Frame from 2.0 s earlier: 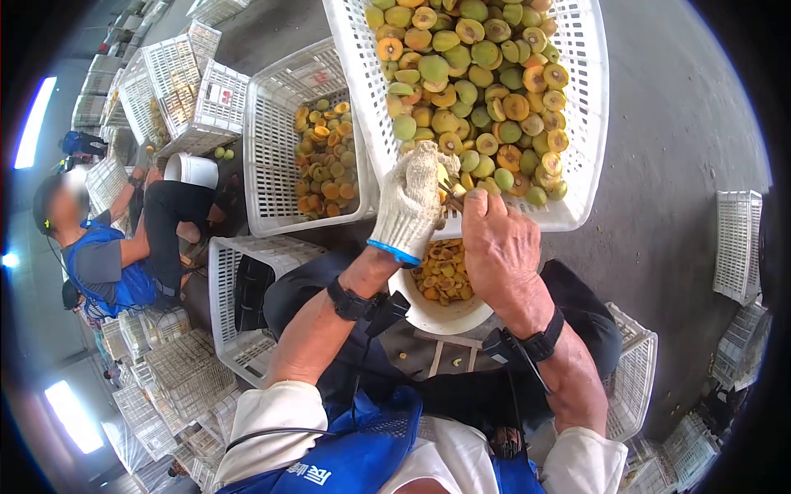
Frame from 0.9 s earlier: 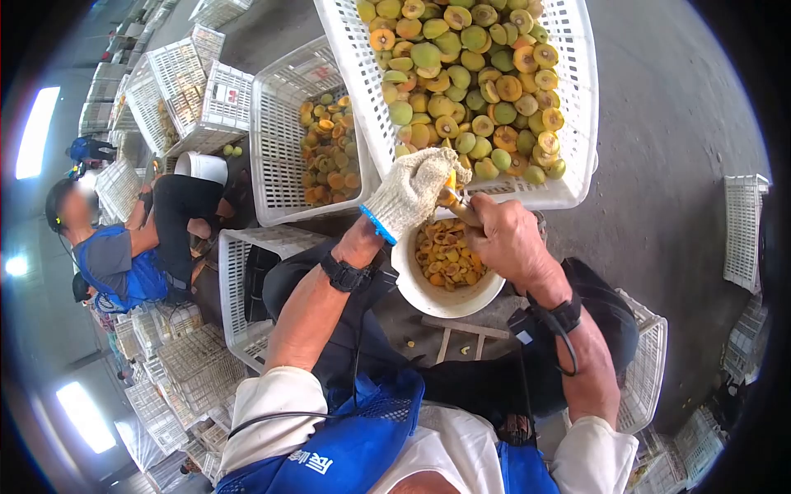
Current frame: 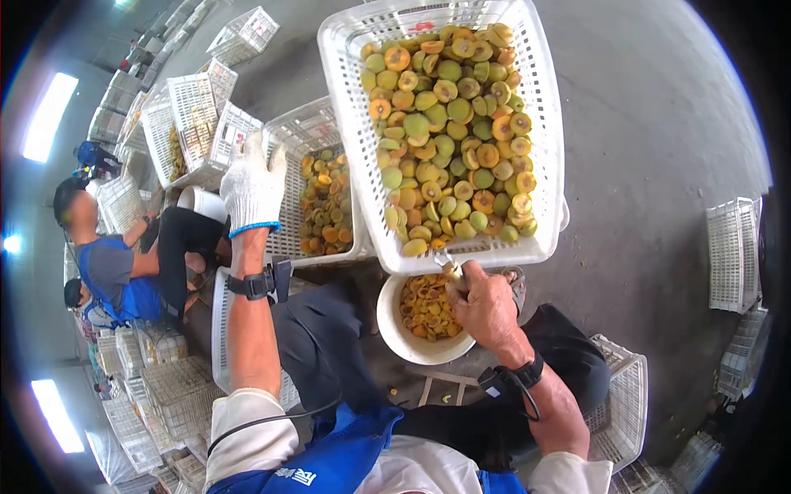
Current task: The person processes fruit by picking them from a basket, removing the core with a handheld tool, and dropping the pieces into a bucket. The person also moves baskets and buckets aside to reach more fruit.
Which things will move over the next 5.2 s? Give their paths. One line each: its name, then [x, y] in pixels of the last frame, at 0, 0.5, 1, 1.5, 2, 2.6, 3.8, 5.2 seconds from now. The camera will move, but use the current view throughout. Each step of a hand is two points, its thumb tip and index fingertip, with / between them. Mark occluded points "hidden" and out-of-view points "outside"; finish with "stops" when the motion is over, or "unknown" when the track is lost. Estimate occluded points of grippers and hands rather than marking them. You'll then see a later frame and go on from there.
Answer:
wooden-handled coring tool: [452, 270] [470, 247] [495, 203] [434, 210] [421, 218] [426, 253] [435, 283] [432, 300]
green-yellow fruit half: hidden hidden [452, 208] [407, 209] [405, 207] [418, 230] [428, 262] hidden
left hand: [282, 146]/[268, 136] [447, 96]/[441, 79] [437, 208]/[436, 191] [391, 191]/[417, 194] [381, 187]/[414, 193] [414, 215]/[425, 223] [427, 243]/[435, 246] [470, 122]/[449, 106]
right hand: [452, 290]/[465, 280] [462, 261]/[478, 256] [477, 222]/[486, 219] [417, 226]/[430, 217] [432, 240]/[435, 228] [435, 273]/[441, 259] [446, 298]/[448, 285] [441, 319]/[449, 303]

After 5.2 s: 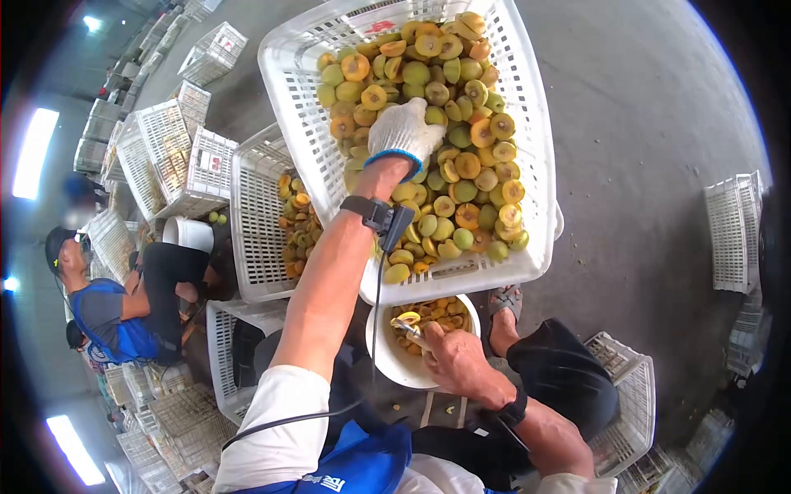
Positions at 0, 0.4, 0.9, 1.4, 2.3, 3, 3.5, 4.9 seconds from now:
wooden-handled coring tool: [417, 336] [418, 328] [396, 346] [440, 310] [417, 285] [380, 291] [400, 299] [412, 355]
yellow-fleshed fruit half: hidden [387, 196] [370, 292] [389, 311] [356, 277] [364, 281] [390, 284] hidden
left hand: [442, 131]/[418, 115] [386, 211]/[385, 169] [371, 299]/[364, 272] [392, 329]/[377, 281] [318, 258]/[365, 247] [335, 265]/[371, 263] [369, 273]/[391, 269] [315, 274]/[322, 260]
right hand: [428, 354]/[434, 338] [418, 345]/[419, 316] [402, 363]/[410, 351] [410, 326]/[414, 312] [408, 309]/[419, 295] [399, 322]/[397, 294] [419, 318]/[418, 306] [429, 364]/[431, 351]

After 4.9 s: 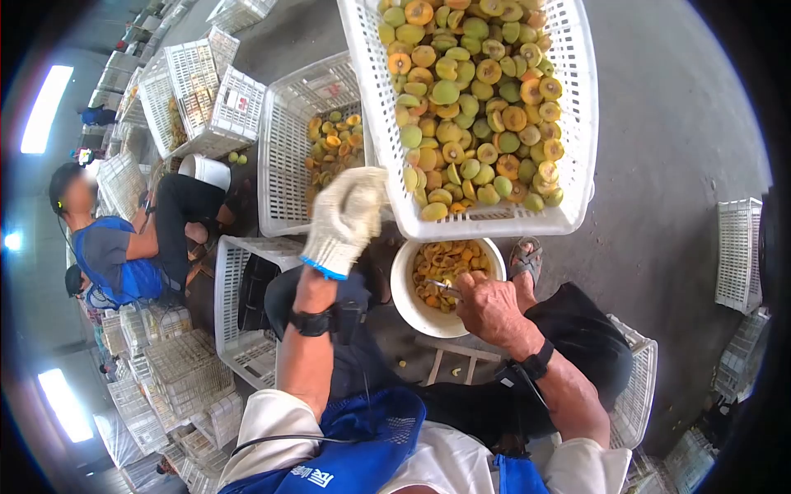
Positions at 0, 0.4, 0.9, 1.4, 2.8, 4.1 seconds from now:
wooden-handled coring tool: [447, 291] [464, 253] [480, 243] [491, 214] [453, 217] [463, 227]
pale yellow fruit half: hidden hidden [453, 86] [410, 156] [449, 195] [460, 208]
left hand: [372, 183]/[376, 175] [446, 102]/[424, 84] [459, 92]/[439, 64] [370, 125]/[418, 122] [437, 180]/[446, 169] [451, 194]/[461, 187]
right hand: [463, 303]/[467, 288] [469, 278]/[479, 261] [481, 265]/[495, 254] [479, 235]/[497, 232] [465, 245]/[472, 230] [473, 245]/[482, 240]

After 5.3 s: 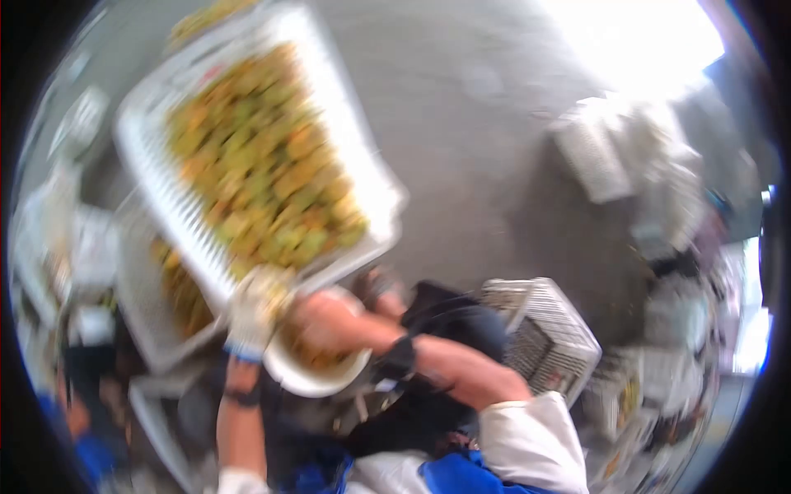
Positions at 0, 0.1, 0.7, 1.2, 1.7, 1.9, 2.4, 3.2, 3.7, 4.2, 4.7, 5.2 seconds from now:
wooden-handled coring tool: [293, 302] [294, 303] [284, 305] [285, 318] [304, 341] [311, 363] [295, 342] [321, 250] [302, 253] [283, 279] [273, 279] [288, 305]
pale yellow fruit half: [279, 298] [270, 294] [268, 293] [268, 302] [237, 301] [209, 300] hidden hidden hidden hidden hidden hidden
yellow-orange fruit half: hidden hidden hidden hidden hidden hidden hidden [242, 211] [275, 281] [255, 278] [259, 277] [270, 292]
left hand: [284, 294]/[287, 282] [266, 288]/[280, 275] [251, 280]/[274, 277] [252, 285]/[274, 283] [216, 282]/[239, 277] [191, 288]/[204, 278] [183, 224]/[175, 213] [234, 217]/[235, 193] [248, 264]/[279, 249] [254, 279]/[246, 258] [256, 277]/[252, 262] [260, 280]/[271, 278]
right hand: [311, 331]/[309, 324] [309, 332]/[307, 319] [305, 324]/[305, 307] [288, 341]/[288, 336] [319, 356]/[315, 344] [333, 365]/[329, 359] [315, 346]/[313, 339] [306, 274]/[317, 262] [283, 277]/[284, 253] [291, 294]/[295, 284] [293, 299]/[289, 287] [305, 317]/[305, 305]

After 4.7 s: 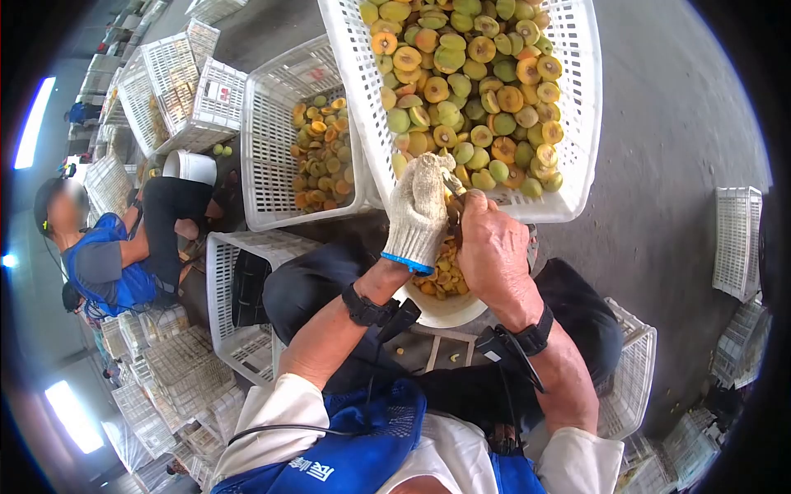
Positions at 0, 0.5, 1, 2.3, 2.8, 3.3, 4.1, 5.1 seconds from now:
wooden-handled coring tool: [461, 194] [463, 230] [463, 224] [455, 269] [466, 249] [491, 213] [472, 191] [469, 211]
yellow-orange fruit half: [447, 184] [455, 207] [455, 209] hidden hidden hidden hidden hidden
pale yellow fruit half: hidden hidden hidden hidden hidden [436, 176] [457, 180] [459, 201]
left hand: [445, 183]/[445, 164] [453, 189]/[460, 191] [450, 196]/[453, 191] [355, 136]/[338, 121] [465, 125]/[452, 102] [416, 144]/[453, 153] [444, 174]/[455, 168] [460, 173]/[473, 187]
right hand: [473, 225]/[476, 211] [476, 252]/[482, 238] [479, 251]/[481, 238] [467, 287]/[472, 279] [473, 267]/[483, 257] [483, 239]/[505, 234] [483, 226]/[489, 203] [484, 243]/[490, 223]

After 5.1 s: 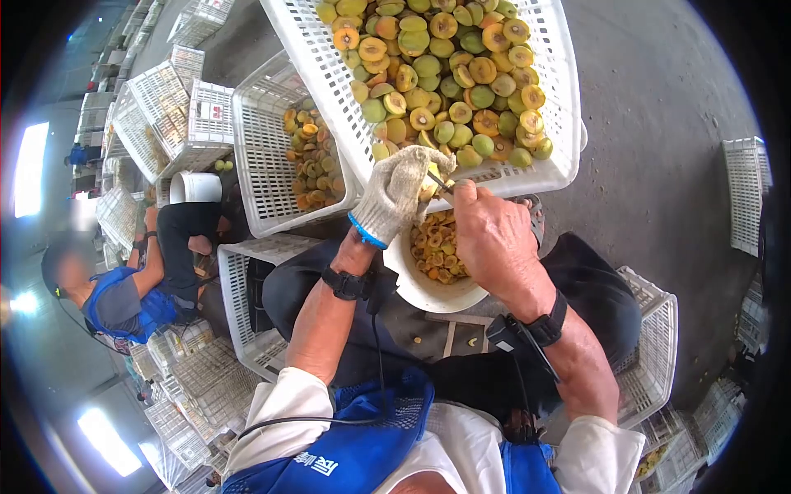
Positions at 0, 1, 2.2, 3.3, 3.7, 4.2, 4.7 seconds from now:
wooden-handled coring tool: [446, 189] [441, 200] [446, 203] [451, 242] [441, 269] [442, 257] [440, 264]
pale yellow fruit half: [430, 180] [428, 186] [440, 187] [373, 163] hidden hidden hidden
left hand: [424, 151]/[446, 164] [429, 194]/[432, 160] [435, 175]/[443, 175] [354, 139]/[389, 142] [287, 144]/[267, 129] [418, 86]/[400, 73] [412, 113]/[407, 99]
right hand: [467, 220]/[469, 198] [466, 219]/[469, 207] [462, 229]/[462, 216] [455, 265]/[463, 245] [462, 279]/[463, 269] [464, 269]/[463, 256] [449, 277]/[458, 264]

